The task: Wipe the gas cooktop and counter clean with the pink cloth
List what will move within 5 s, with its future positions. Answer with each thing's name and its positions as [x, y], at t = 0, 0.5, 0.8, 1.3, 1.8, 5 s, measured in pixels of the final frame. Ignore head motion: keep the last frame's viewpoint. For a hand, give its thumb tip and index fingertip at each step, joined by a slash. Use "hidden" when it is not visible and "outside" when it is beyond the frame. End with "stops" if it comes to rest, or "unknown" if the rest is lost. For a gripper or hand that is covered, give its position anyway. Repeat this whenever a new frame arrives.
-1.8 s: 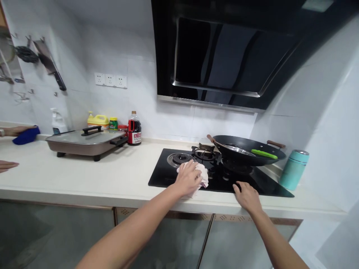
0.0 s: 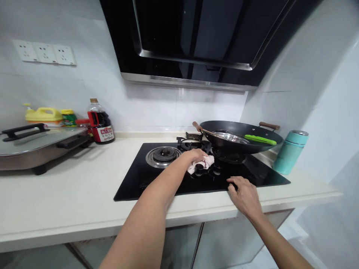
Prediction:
pink cloth: [202, 163] [184, 172] [183, 175] [144, 167] [183, 179] [78, 182]
left hand: [204, 161]/[207, 158] [187, 169]/[188, 166] [194, 181]/[189, 174] [147, 169]/[144, 164] [195, 183]/[188, 176] [79, 175]/[78, 176]

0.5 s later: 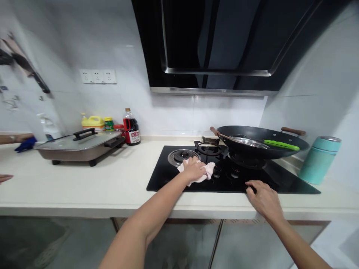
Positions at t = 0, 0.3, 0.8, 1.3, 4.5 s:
pink cloth: [203, 171] [203, 173] [167, 164] [202, 177] [119, 172]
left hand: [206, 168]/[206, 166] [213, 179]/[207, 173] [170, 166]/[167, 162] [215, 180]/[206, 174] [119, 167]/[118, 168]

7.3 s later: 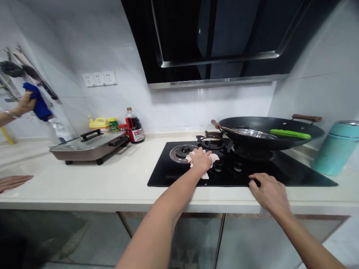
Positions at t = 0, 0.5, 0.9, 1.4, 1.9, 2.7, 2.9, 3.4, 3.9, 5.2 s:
pink cloth: [206, 159] [205, 181] [236, 183] [183, 191] [157, 196] [213, 195] [195, 199] [260, 190] [310, 223] outside
left hand: [210, 158]/[209, 154] [213, 179]/[210, 176] [261, 188]/[257, 184] [186, 191]/[187, 182] [158, 199]/[160, 191] [194, 188]/[192, 171] [171, 178]/[170, 172] [169, 182]/[168, 175] [168, 180]/[169, 176] [289, 216]/[282, 212]
right hand: [254, 180]/[249, 179] [252, 180]/[248, 178] [261, 175]/[259, 175] [257, 175]/[258, 176] [253, 175]/[254, 176] [212, 199]/[209, 182] [189, 203]/[188, 191] [260, 179]/[258, 174] [303, 203]/[301, 193] [316, 252]/[291, 225]

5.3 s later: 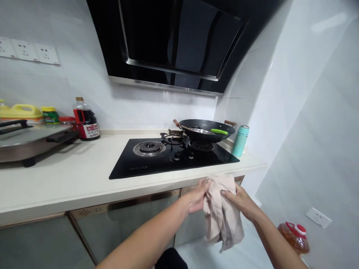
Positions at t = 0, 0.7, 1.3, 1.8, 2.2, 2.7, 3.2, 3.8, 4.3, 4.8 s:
pink cloth: [223, 210] [224, 215] [238, 193] [223, 218] [227, 178] [215, 162] [212, 160] [198, 155] [194, 155] [186, 153]
left hand: [213, 181]/[213, 179] [204, 187]/[220, 200] [220, 207]/[220, 200] [210, 205]/[212, 204] [213, 165]/[211, 159] [143, 180]/[144, 172] [137, 184]/[141, 173] [136, 183]/[141, 173] stops
right hand: [221, 191]/[218, 183] [234, 192]/[225, 188] [248, 212]/[240, 200] [244, 205]/[239, 209] [238, 156]/[237, 160] [212, 157]/[218, 153] [208, 153]/[210, 152] [193, 150]/[189, 149] [196, 150]/[194, 150] [187, 150]/[186, 148]

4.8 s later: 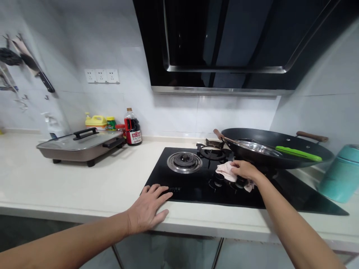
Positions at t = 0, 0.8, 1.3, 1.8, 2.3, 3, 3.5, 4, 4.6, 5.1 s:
pink cloth: [230, 173] [197, 169] [187, 175] [215, 166] [218, 169] [180, 179] [205, 187] [266, 191] [206, 198] [248, 207]
left hand: [165, 211]/[173, 195] [165, 211]/[172, 195] [166, 210]/[172, 195] [166, 210]/[172, 196] [166, 211]/[172, 197] [167, 211]/[171, 189] [166, 205]/[168, 192] [166, 205]/[168, 192] [167, 203]/[168, 190] [166, 201]/[168, 190]
right hand: [232, 169]/[229, 166] [191, 180]/[193, 169] [189, 181]/[186, 171] [218, 168]/[220, 164] [220, 167]/[223, 164] [178, 190]/[178, 178] [210, 201]/[207, 192] [274, 203]/[273, 193] [212, 215]/[210, 204] [256, 222]/[251, 206]

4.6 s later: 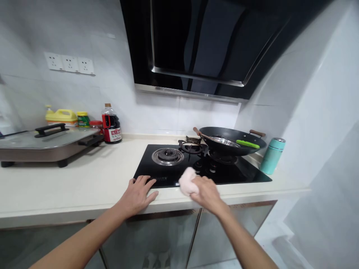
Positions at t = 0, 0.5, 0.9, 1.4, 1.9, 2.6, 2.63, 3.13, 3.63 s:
pink cloth: [189, 182] [219, 185] [252, 174] [227, 172] [201, 182] [214, 191] [221, 187] [210, 188] [174, 201]
left hand: [156, 191]/[155, 181] [155, 189]/[156, 181] [155, 190]/[156, 181] [155, 190]/[156, 181] [157, 189]/[156, 181] [124, 188]/[124, 186] [124, 188]/[124, 186] [128, 188]/[127, 187] [123, 190]/[127, 185]
right hand: [194, 195]/[191, 187] [224, 194]/[220, 184] [249, 172]/[252, 171] [228, 177]/[226, 171] [200, 188]/[200, 182] [214, 195]/[214, 187] [222, 193]/[222, 187] [206, 195]/[209, 186] [181, 213]/[172, 203]

